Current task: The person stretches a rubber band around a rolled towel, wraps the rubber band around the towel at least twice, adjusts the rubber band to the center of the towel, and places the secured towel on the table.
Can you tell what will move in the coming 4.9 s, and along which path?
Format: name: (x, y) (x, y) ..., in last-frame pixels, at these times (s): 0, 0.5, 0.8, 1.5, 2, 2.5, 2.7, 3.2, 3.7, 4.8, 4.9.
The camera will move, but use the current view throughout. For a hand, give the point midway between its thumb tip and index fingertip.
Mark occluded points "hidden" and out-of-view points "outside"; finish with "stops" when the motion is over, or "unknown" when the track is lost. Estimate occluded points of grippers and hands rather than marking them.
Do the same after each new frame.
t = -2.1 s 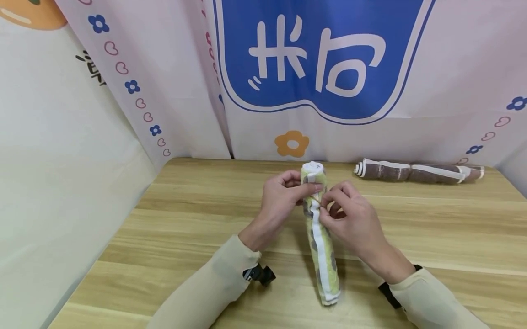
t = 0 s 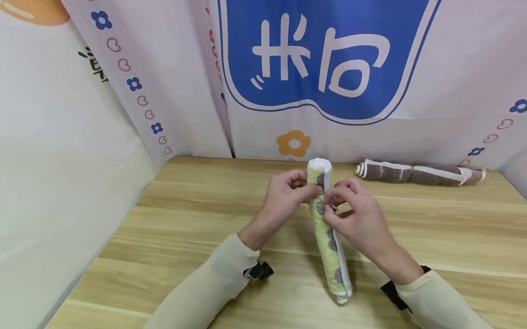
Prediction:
yellow and gray rolled towel: (329, 230) (321, 226) (319, 226) (326, 223) (327, 229) (315, 223) (316, 226) (318, 231) (319, 233) (321, 217) (321, 216)
thin yellow rubber band: (322, 198) (318, 199) (318, 200) (318, 192) (319, 203) (313, 200) (313, 201) (314, 206) (314, 207) (318, 198) (317, 197)
left hand: (312, 187) (306, 182) (306, 181) (308, 180) (311, 184) (303, 179) (305, 181) (307, 184) stops

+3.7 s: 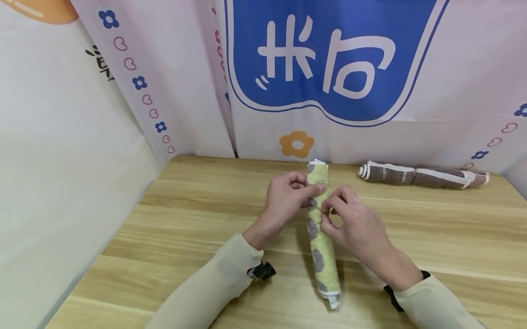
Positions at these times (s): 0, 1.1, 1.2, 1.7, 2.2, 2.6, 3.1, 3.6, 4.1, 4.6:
yellow and gray rolled towel: (322, 233) (325, 217) (324, 217) (326, 218) (318, 216) (322, 209) (319, 212) (321, 215) (312, 213) (321, 210)
right hand: (318, 214) (317, 204) (315, 203) (320, 208) (318, 216) (324, 204) (317, 205) (319, 209) (316, 218) (322, 203)

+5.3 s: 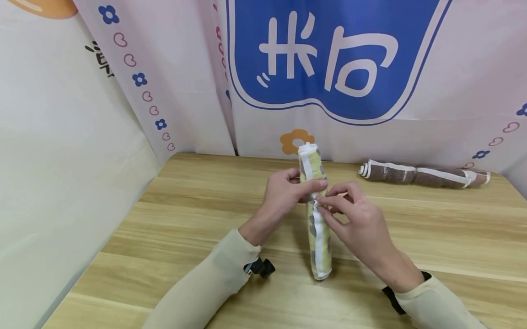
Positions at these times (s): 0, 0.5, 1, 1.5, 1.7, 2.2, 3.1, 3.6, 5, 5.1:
yellow and gray rolled towel: (317, 211) (316, 215) (324, 198) (322, 206) (322, 206) (322, 211) (321, 214) (320, 209) (327, 210) (329, 210)
thin yellow rubber band: (315, 199) (316, 209) (325, 194) (319, 197) (318, 198) (319, 204) (318, 206) (318, 208) (329, 202) (332, 203)
left hand: (314, 180) (314, 182) (312, 175) (314, 180) (313, 179) (315, 184) (314, 185) (312, 180) (319, 187) (321, 187)
right hand: (312, 206) (315, 215) (325, 201) (318, 199) (314, 198) (318, 205) (318, 206) (320, 211) (331, 198) (334, 197)

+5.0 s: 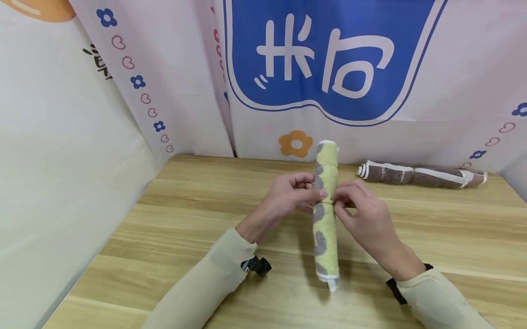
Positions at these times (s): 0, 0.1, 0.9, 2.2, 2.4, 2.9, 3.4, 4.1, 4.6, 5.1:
yellow and gray rolled towel: (325, 211) (327, 211) (325, 195) (332, 188) (333, 192) (330, 194) (327, 186) (338, 202) (364, 201) (388, 197)
thin yellow rubber band: (327, 203) (330, 203) (324, 190) (339, 189) (339, 193) (337, 195) (330, 187) (340, 202) (366, 201) (390, 197)
left hand: (317, 187) (319, 188) (308, 174) (291, 177) (291, 186) (296, 187) (291, 180) (299, 199) (324, 199) (348, 195)
right hand: (329, 199) (332, 198) (318, 195) (340, 190) (340, 193) (336, 197) (343, 194) (359, 202) (383, 202) (407, 197)

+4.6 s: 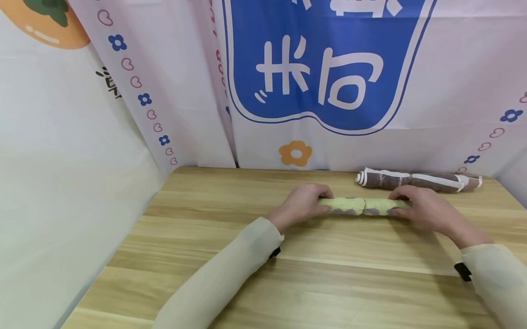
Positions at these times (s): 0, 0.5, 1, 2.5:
yellow and gray rolled towel: (362, 207) (386, 202) (402, 199) (420, 198)
thin yellow rubber band: (365, 207) (388, 202) (405, 199) (422, 197)
left hand: (324, 205) (347, 201) (361, 196) (377, 196)
right hand: (381, 207) (404, 201) (423, 199) (443, 198)

